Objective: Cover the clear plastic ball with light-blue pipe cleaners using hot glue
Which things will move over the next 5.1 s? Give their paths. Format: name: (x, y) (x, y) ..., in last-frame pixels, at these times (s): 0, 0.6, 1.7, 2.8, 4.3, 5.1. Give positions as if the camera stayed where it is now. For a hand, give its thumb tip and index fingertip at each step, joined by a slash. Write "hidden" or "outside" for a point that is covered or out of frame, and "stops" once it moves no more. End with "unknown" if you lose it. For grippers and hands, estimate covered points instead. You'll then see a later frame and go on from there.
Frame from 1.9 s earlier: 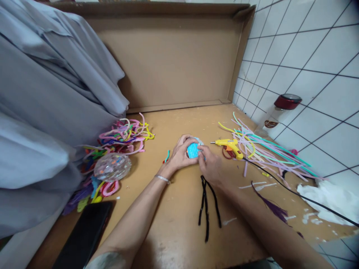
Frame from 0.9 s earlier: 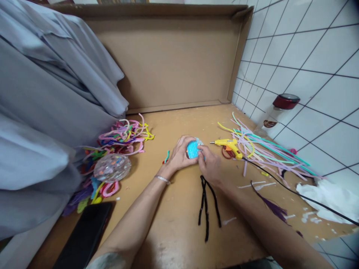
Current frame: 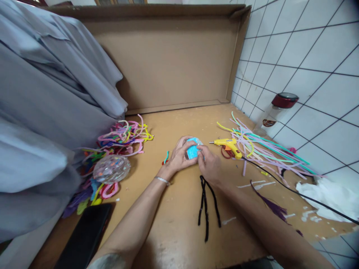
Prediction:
right hand: (199, 153)/(195, 148) (199, 153)/(195, 148) (202, 147)/(195, 144) (203, 146)/(199, 140) (200, 147)/(193, 144) (200, 151)/(197, 145)

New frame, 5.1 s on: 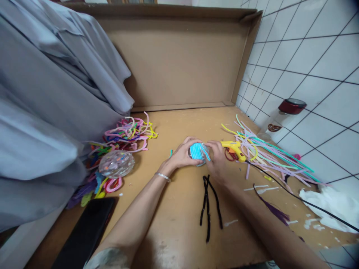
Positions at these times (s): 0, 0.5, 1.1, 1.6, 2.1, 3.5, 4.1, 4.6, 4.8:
right hand: (205, 151)/(202, 146) (206, 152)/(203, 151) (201, 156)/(199, 154) (203, 154)/(198, 152) (201, 152)/(202, 150) (207, 150)/(205, 138) (206, 149)/(206, 138) (209, 147)/(207, 150) (209, 147)/(207, 150)

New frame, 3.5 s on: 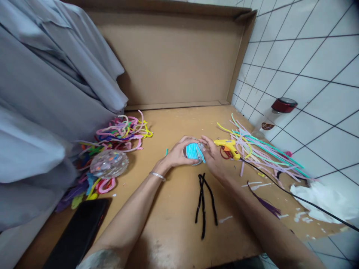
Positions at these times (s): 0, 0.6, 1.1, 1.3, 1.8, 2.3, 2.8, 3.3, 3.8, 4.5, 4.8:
right hand: (202, 148)/(201, 137) (201, 148)/(201, 136) (204, 145)/(202, 149) (205, 146)/(202, 148) (201, 149)/(197, 145) (199, 150)/(195, 149) (197, 151)/(195, 148) (198, 152)/(195, 148) (201, 150)/(196, 149) (202, 150)/(197, 152) (201, 151)/(195, 152)

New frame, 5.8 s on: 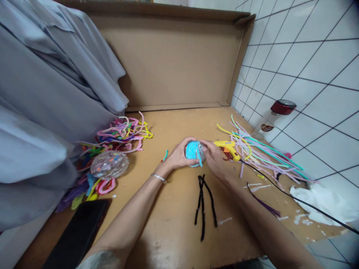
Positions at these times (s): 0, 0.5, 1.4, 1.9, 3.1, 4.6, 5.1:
yellow hot glue gun: (228, 146) (228, 146) (226, 143) (218, 134) (211, 137) stops
left hand: (197, 162)/(196, 141) (199, 162)/(199, 145) (197, 157)/(193, 140) (198, 153)/(192, 138) stops
right hand: (204, 149)/(197, 143) (211, 143)/(209, 134) (225, 147)/(234, 145) (218, 141)/(225, 138) (213, 144)/(219, 145) (211, 144)/(221, 147) (212, 144)/(222, 147)

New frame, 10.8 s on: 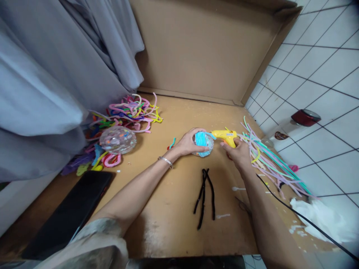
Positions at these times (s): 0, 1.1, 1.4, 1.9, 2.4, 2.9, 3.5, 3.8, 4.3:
yellow hot glue gun: hidden (226, 135) (226, 135) (226, 137) (233, 137) (228, 141) (236, 143) (243, 148) (243, 148)

